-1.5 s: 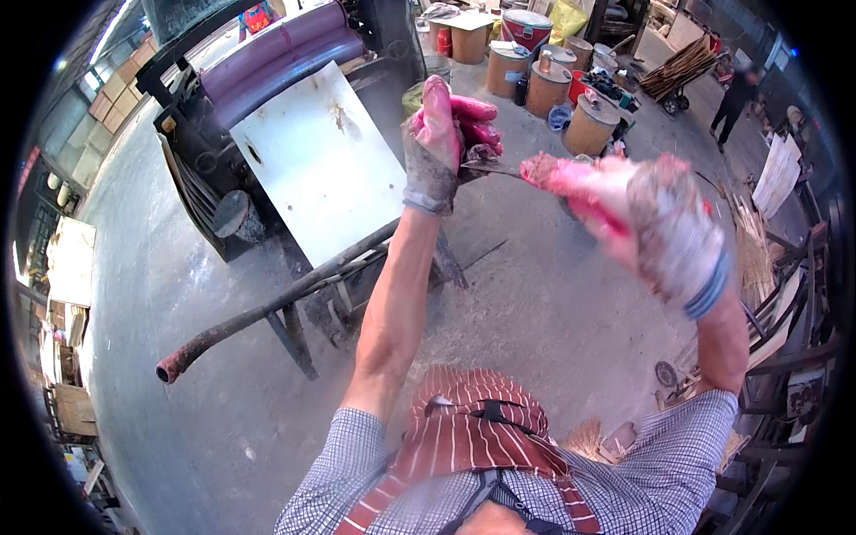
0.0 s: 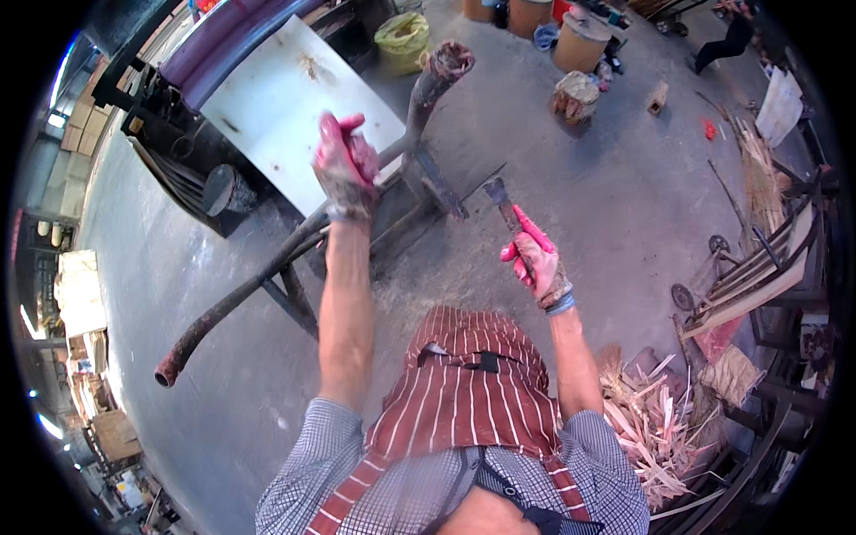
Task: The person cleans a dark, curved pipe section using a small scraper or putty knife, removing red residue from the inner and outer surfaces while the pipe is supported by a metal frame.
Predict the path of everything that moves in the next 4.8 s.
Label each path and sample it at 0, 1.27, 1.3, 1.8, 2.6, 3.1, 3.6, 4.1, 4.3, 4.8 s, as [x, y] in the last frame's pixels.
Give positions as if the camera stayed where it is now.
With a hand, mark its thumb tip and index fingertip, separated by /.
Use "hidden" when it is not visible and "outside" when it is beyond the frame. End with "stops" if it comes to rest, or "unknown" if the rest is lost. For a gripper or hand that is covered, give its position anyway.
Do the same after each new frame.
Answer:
small dark metal scraper: [508, 214] [445, 203] [451, 207] [441, 198] [456, 221] [465, 238] [463, 235] [478, 244] [473, 247] [474, 251]
left hand: [334, 115]/[367, 124] [394, 170]/[414, 169] [395, 172]/[416, 171] [400, 168]/[420, 163] [397, 171]/[417, 171] [396, 192]/[415, 199] [405, 204]/[424, 195] [420, 202]/[436, 196] [426, 198]/[443, 194] [434, 201]/[456, 197]
right hand: [524, 237]/[519, 215] [463, 225]/[458, 204] [471, 231]/[467, 207] [462, 226]/[455, 204] [476, 243]/[470, 227] [486, 256]/[478, 243] [471, 243]/[460, 226] [491, 259]/[484, 243] [482, 262]/[480, 245] [476, 269]/[478, 245]

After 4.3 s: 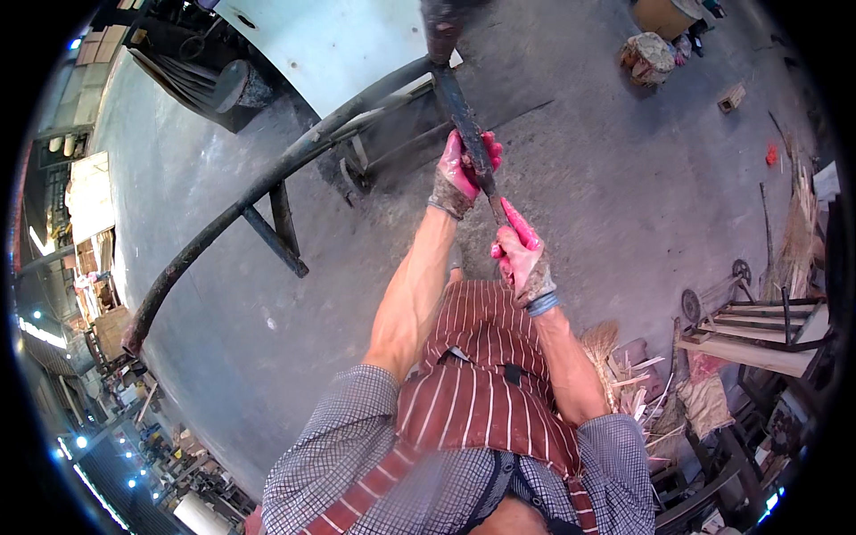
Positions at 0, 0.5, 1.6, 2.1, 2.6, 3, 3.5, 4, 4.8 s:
small dark metal scraper: [496, 207] [495, 211] [489, 240] [322, 257] [255, 265] [217, 223] [312, 267] [224, 297] [228, 261]
left hand: [453, 132]/[475, 131] [461, 134]/[490, 136] [378, 199]/[395, 195] [201, 314]/[199, 302] [206, 340]/[196, 327] [258, 376]/[248, 364] [240, 313]/[242, 303] [202, 258]/[205, 249] [219, 150]/[243, 150]
right hand: [502, 230]/[505, 206] [493, 232]/[502, 205] [499, 255]/[496, 231] [354, 272]/[330, 241] [284, 281]/[264, 252] [238, 243]/[226, 211] [318, 286]/[316, 259] [232, 308]/[231, 291] [223, 283]/[239, 264]

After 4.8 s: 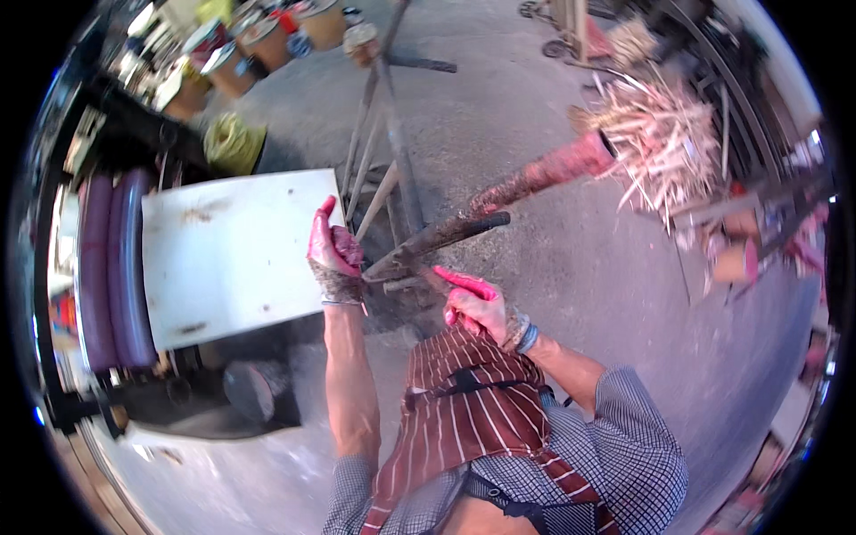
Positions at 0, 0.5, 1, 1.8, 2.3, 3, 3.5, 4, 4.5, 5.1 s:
small dark metal scraper: [436, 282] [504, 274] [517, 269] outside outside [357, 185] [448, 245] [488, 210] [523, 181] [516, 194]
left hand: [322, 213]/[339, 201] [437, 146]/[444, 126] [477, 92]/[486, 88] [355, 221]/[364, 222] [329, 228]/[337, 230] [356, 119]/[371, 130] [489, 129]/[510, 149] [511, 138]/[526, 173] [513, 139]/[531, 157] [592, 173]/[593, 166]
right hand: [459, 295]/[444, 274] [502, 305]/[508, 271] [511, 316]/[523, 279] [430, 8]/[442, 1] outside [359, 215]/[369, 191] [423, 276]/[441, 256] [458, 244]/[476, 219] [493, 228]/[512, 195] [503, 227]/[522, 194]

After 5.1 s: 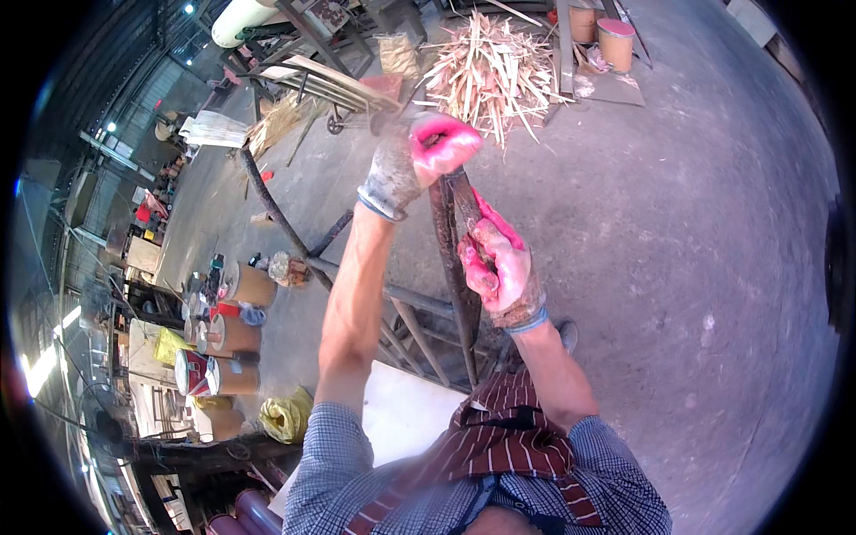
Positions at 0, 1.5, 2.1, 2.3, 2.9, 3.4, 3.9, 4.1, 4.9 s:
small dark metal scraper: [465, 203] [463, 288] [458, 275] [460, 248] [465, 236] [466, 218] [468, 227] [458, 198] [456, 171]
left hand: [470, 138]/[468, 137] [475, 111]/[460, 138] [476, 114]/[458, 142] [482, 112]/[464, 141] [478, 103]/[467, 135] [472, 106]/[466, 131] [475, 113]/[468, 135] [470, 108]/[465, 129] [455, 111]/[456, 110]
right hand: [484, 224]/[468, 200] [470, 312]/[472, 298] [474, 308]/[477, 288] [469, 297]/[478, 278] [484, 288]/[489, 274] [480, 271]/[489, 253] [478, 277]/[481, 255] [473, 252]/[481, 235] [471, 241]/[478, 211]

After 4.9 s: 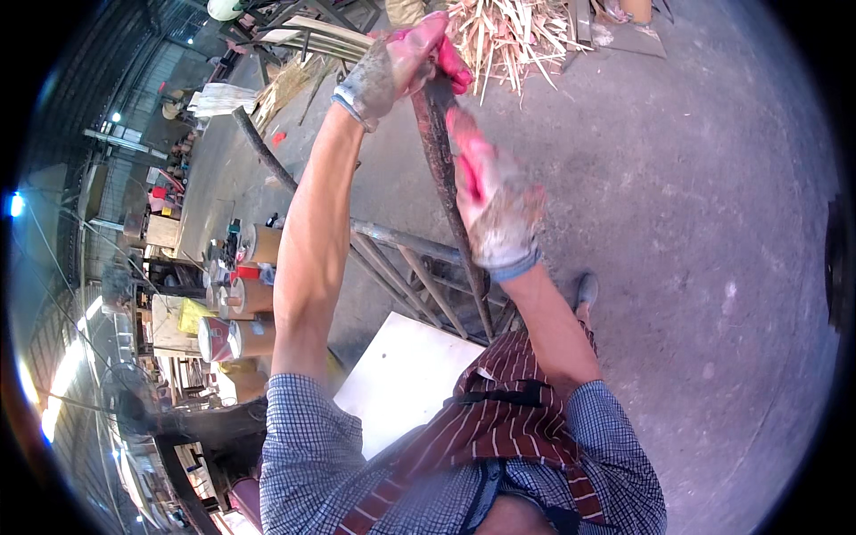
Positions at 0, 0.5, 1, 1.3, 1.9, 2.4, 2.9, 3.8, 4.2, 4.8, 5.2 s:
small dark metal scraper: [447, 107] [454, 140] [451, 145] [449, 107] [459, 136] [462, 221] [436, 131] [468, 258] [467, 237] [441, 194] [464, 180]
left hand: [440, 43]/[445, 44] [452, 37]/[453, 54] [438, 28]/[453, 51] [426, 27]/[441, 54] [422, 30]/[433, 52] [431, 39]/[433, 55] [426, 53]/[435, 75] [427, 59]/[425, 70] [418, 52]/[416, 66] [421, 52]/[420, 69] [413, 53]/[414, 71]
right hand: [470, 184]/[474, 150] [473, 207]/[482, 178] [462, 193]/[465, 166] [457, 149]/[454, 131] [475, 194]/[477, 165] [470, 248]/[466, 231] [457, 171]/[452, 147] [485, 277]/[483, 255] [484, 254]/[486, 235] [452, 218]/[452, 190] [463, 217]/[459, 190]

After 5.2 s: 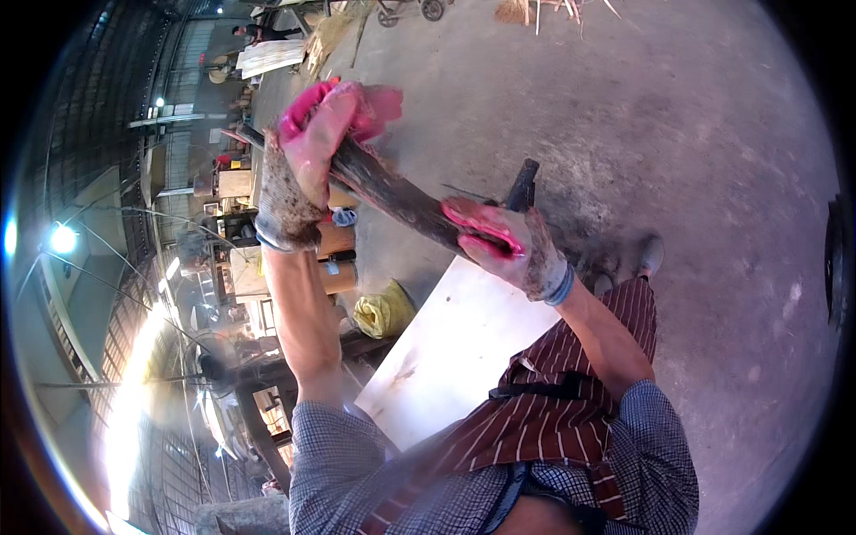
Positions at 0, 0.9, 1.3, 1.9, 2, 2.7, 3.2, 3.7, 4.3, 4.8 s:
small dark metal scraper: [471, 197] [409, 184] [405, 156] [441, 244] [385, 233] [485, 252] [469, 228] [456, 208] [443, 217] [462, 217]
left hand: [347, 86]/[368, 95] [310, 100]/[345, 108] [308, 86]/[351, 106] [305, 77]/[342, 106] [312, 68]/[352, 97] [368, 69]/[393, 78] [356, 69]/[401, 67] [341, 69]/[405, 86] [357, 76]/[413, 88] [370, 74]/[391, 39]
right hand: [469, 243]/[463, 212] [432, 222]/[412, 186] [435, 197]/[415, 165] [468, 276]/[470, 255] [440, 272]/[434, 245] [497, 301]/[501, 255] [470, 275]/[474, 234] [458, 254]/[461, 210] [462, 260]/[449, 252] [473, 262]/[469, 224]

